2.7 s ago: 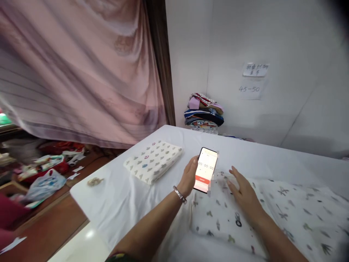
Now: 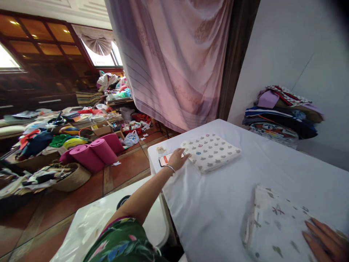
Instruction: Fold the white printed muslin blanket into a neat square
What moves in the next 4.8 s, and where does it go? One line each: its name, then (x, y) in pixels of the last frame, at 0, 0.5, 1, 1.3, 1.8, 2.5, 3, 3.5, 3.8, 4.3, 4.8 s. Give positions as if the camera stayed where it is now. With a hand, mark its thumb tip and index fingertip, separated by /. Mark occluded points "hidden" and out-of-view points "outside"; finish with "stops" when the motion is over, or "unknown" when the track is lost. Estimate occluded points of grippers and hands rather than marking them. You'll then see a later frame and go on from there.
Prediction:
folded cream patterned cloth: (210, 151) (213, 149) (225, 140) stops
white printed muslin blanket: (300, 229) (300, 229) (300, 229) (300, 229) (300, 229) outside (316, 256) (311, 253) outside outside outside
left hand: (189, 154)/(186, 150) (216, 163)/(207, 153) (229, 149)/(221, 145) (230, 155)/(224, 148) (279, 199)/(275, 186) (273, 204)/(267, 184) (250, 176)/(243, 165) (254, 165)/(250, 159) (251, 168)/(246, 162) (232, 177)/(238, 170) outside

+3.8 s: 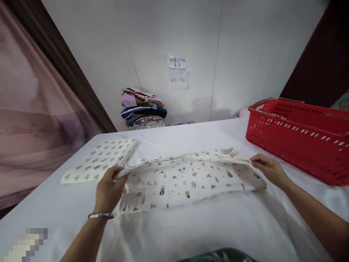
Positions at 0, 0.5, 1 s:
white printed muslin blanket: (188, 179) (198, 182) (199, 185)
left hand: (127, 173)/(123, 170) (107, 202)/(112, 188) (137, 242)/(143, 226)
right hand: (251, 162)/(249, 162) (275, 190)/(278, 194) (203, 211)/(192, 190)

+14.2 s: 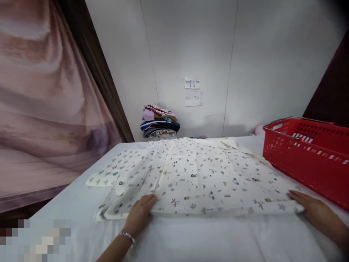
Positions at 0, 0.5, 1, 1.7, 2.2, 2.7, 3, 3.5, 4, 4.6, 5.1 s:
white printed muslin blanket: (196, 178) (195, 191) (194, 205) (192, 191) (192, 190) (188, 189) (183, 198) (179, 207) (178, 211) (183, 217) (185, 211)

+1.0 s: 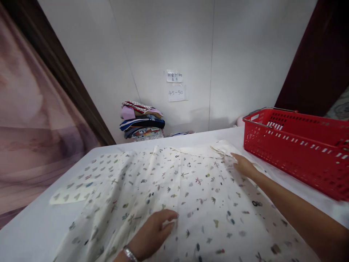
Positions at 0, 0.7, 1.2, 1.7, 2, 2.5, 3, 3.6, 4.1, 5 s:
white printed muslin blanket: (183, 204) (179, 191) (178, 190) (175, 189) (169, 201) (164, 211) (162, 217) (168, 222) (170, 215) (169, 214)
left hand: (173, 224)/(178, 217) (209, 184)/(216, 188) (179, 189)/(184, 185) (169, 209)/(171, 207) (170, 209)/(173, 207) (173, 219)/(174, 217) (175, 218)/(175, 221) (180, 219)/(179, 220) (185, 221)/(185, 219) (185, 222)/(181, 220)
right hand: (234, 163)/(230, 154) (225, 157)/(220, 155) (234, 167)/(229, 162) (236, 156)/(234, 156) (208, 199)/(205, 200) (201, 193)/(195, 186) (204, 176)/(201, 176) (190, 214)/(189, 217) (194, 219)/(193, 222) (198, 225)/(186, 218)

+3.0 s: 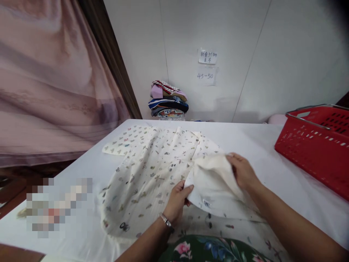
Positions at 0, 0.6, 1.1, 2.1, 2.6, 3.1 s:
white printed muslin blanket: (183, 182) (188, 187) (190, 182) stops
left hand: (194, 186)/(192, 189) (199, 187)/(197, 189) (204, 190)/(202, 190) (205, 190)/(199, 189) (204, 190)/(199, 189) (206, 189)/(204, 188)
right hand: (227, 160)/(222, 159) (209, 186)/(207, 189) (212, 191)/(210, 193) (214, 198)/(205, 188) (215, 197)/(205, 188) (213, 199)/(207, 187)

